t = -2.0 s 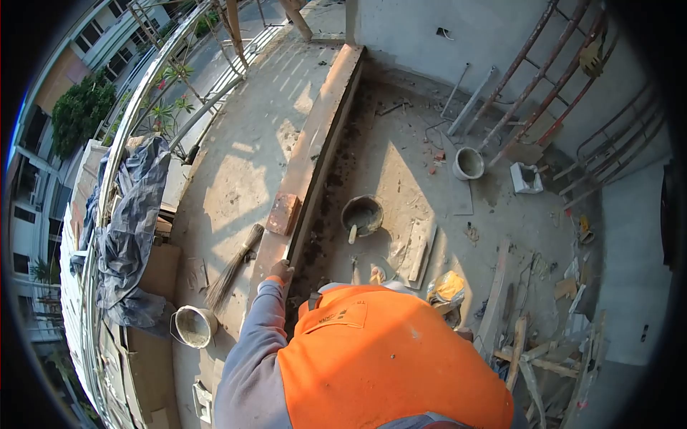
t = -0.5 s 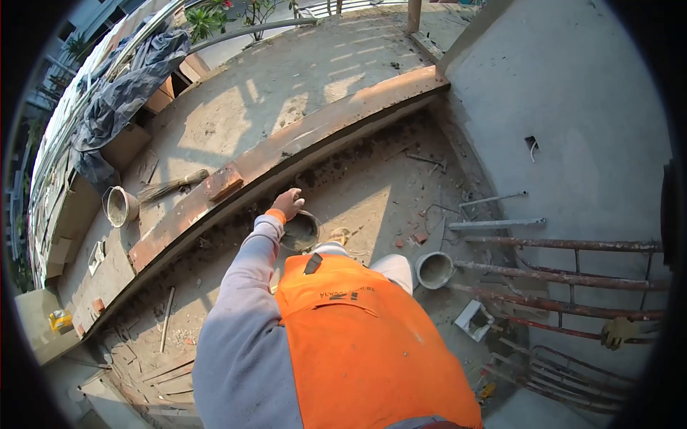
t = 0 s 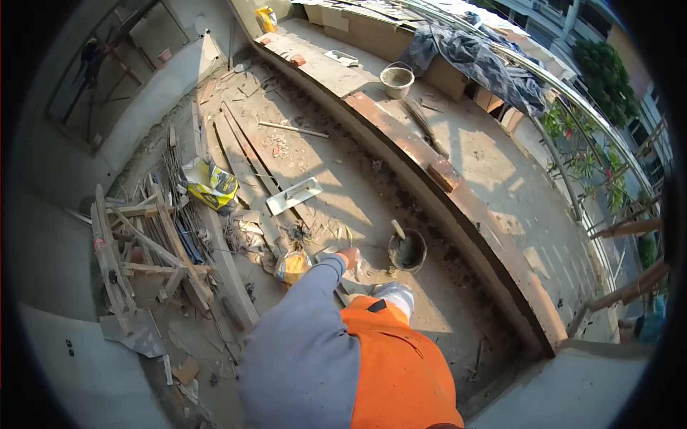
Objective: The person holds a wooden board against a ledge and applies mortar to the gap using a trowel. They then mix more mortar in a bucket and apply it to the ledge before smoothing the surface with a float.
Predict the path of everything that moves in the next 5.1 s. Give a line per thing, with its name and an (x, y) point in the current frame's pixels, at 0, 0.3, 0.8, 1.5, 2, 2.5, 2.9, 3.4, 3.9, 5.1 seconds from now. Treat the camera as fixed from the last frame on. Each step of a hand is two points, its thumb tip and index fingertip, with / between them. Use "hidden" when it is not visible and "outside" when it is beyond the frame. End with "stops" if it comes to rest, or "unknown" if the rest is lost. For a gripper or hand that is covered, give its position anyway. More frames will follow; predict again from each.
left hand: (357, 261)/(356, 253) (312, 307)/(309, 302) (322, 287)/(317, 280) (351, 338)/(342, 332) (348, 344)/(337, 338) (333, 337)/(326, 332) (299, 330)/(295, 326) (296, 290)/(294, 286) (351, 275)/(345, 259) (334, 213)/(338, 208)
right hand: (436, 372)/(438, 371) (461, 335)/(463, 332) (459, 327)/(459, 326) (516, 299)/(516, 297) (502, 319)/(502, 318) (495, 307)/(497, 305) (464, 322)/(466, 319) (451, 361)/(454, 360) (418, 280)/(421, 275) (337, 245)/(342, 218)

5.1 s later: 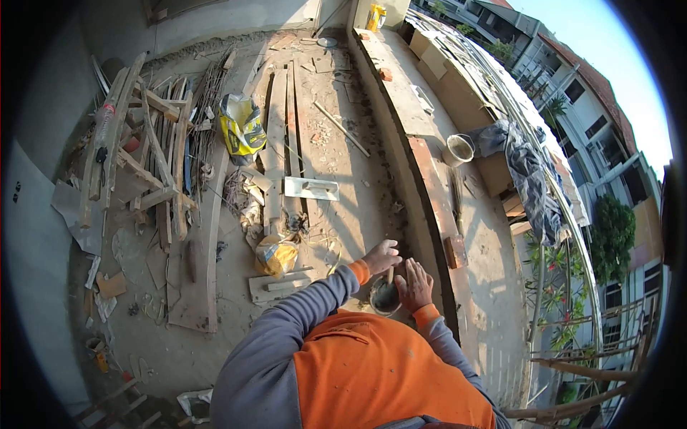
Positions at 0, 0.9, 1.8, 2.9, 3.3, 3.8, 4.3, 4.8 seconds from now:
left hand: (399, 249)/(396, 244) (410, 236)/(422, 220) (296, 178)/(312, 169) (307, 265)/(303, 255) (288, 259)/(286, 250) (275, 267)/(270, 258) (322, 295)/(322, 295) (331, 323)/(325, 322)
right hand: (396, 280)/(410, 260) (404, 245)/(414, 233) (389, 252)/(393, 249) (401, 365)/(409, 368) (391, 370)/(398, 373) (400, 358)/(408, 359) (426, 328)/(427, 320) (396, 333)/(394, 326)

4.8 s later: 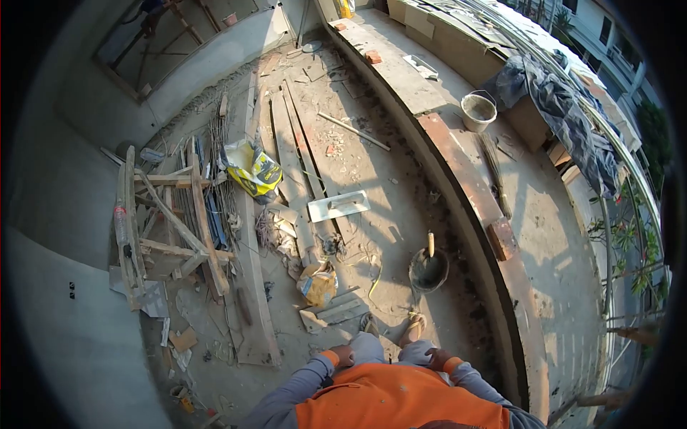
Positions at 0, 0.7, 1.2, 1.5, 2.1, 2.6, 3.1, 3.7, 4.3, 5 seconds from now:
black mortar bucket: (428, 269) (428, 269) (428, 269) (426, 269) (412, 268) (414, 265) (412, 269) stops
wooden-handled trowel: (432, 251) (432, 251) (432, 251) (432, 251) (432, 251) (432, 251) (429, 271) (435, 271) (427, 272) (425, 268)
left hand: (352, 362)/(349, 361) (381, 333)/(379, 332) (417, 277)/(414, 281) (409, 269)/(408, 273) (395, 247)/(391, 247) (397, 246)/(395, 249) (401, 251)/(400, 256) stops
right hand: (427, 363)/(427, 354) (433, 319)/(436, 313) (441, 272)/(455, 270) (431, 275)/(436, 278) (419, 278)/(432, 273) (436, 282)/(447, 274) (436, 277)/(441, 268) (430, 279)/(434, 278) (421, 285)/(426, 283) (418, 281)/(423, 281)

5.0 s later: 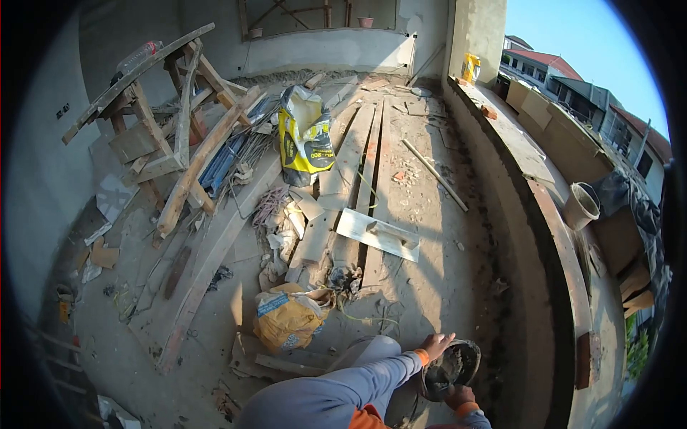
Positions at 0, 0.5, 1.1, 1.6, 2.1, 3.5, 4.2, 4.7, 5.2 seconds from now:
wooden-handled trowel: (456, 374) (460, 376) (475, 382) (437, 391) (472, 383) (441, 389) (446, 385) (466, 382) (448, 383)
right hand: (448, 390)/(453, 393) (456, 390)/(461, 394) (473, 390)/(475, 391) (435, 406)/(440, 404) (466, 396)/(471, 395) (436, 396)/(435, 404) (441, 402)/(445, 400) (464, 401)/(469, 401) (442, 396)/(440, 399)

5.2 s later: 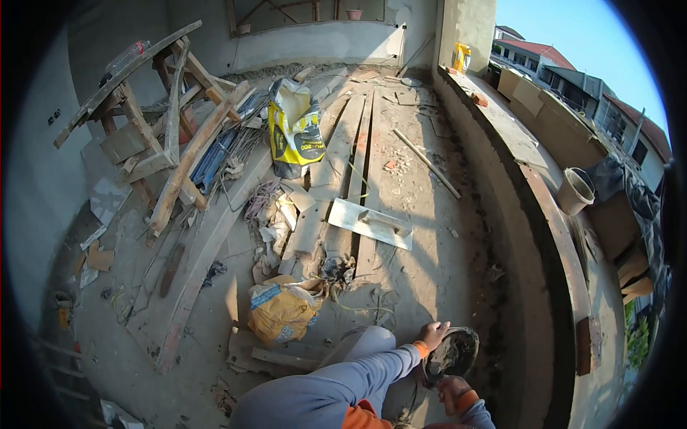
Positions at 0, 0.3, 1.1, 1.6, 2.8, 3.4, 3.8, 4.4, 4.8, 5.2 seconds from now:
wooden-handled trowel: (447, 371) (456, 365) (453, 369) (466, 371) (463, 369) (463, 359) (452, 351) (449, 349) (460, 347) (468, 350)
left hand: (450, 322)/(438, 332) (448, 321)/(436, 330) (450, 324)/(438, 332) (452, 321)/(441, 331) (438, 319)/(428, 326) (435, 317)/(425, 322) (430, 312)/(420, 318) (427, 311)/(417, 319) (429, 313)/(419, 320) (439, 318)/(430, 324)
right hand: (441, 385)/(439, 388) (452, 389)/(451, 392) (443, 387)/(446, 385) (466, 383)/(469, 381) (466, 381)/(467, 381) (467, 361)/(476, 361) (453, 350)/(461, 346) (455, 345)/(459, 344) (461, 347)/(466, 345) (477, 344)/(479, 345)

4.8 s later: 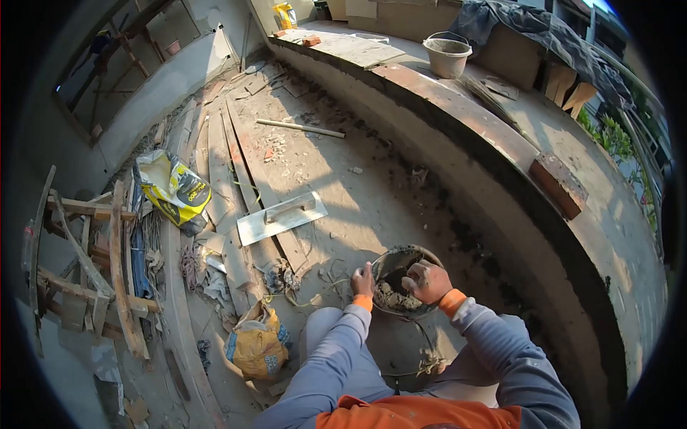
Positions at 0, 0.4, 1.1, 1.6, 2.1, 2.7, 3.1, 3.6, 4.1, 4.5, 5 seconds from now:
black mortar bucket: (406, 281) (413, 283) (417, 290) (411, 288) (402, 289) (395, 287) (398, 286) stops
wooden-handled trowel: (407, 282) (415, 281) (420, 279) (417, 276) (406, 281) (400, 282) (401, 282) stops
left hand: (368, 262)/(367, 274) (378, 263)/(377, 271) (387, 265)/(384, 270) (377, 265)/(376, 272) (366, 265)/(366, 274) stops
right hand: (406, 281)/(412, 276) (420, 270)/(424, 268) (432, 260)/(435, 258) (427, 257)/(430, 256) (413, 265)/(418, 262) (406, 267)/(411, 264) (409, 266)/(413, 264) stops

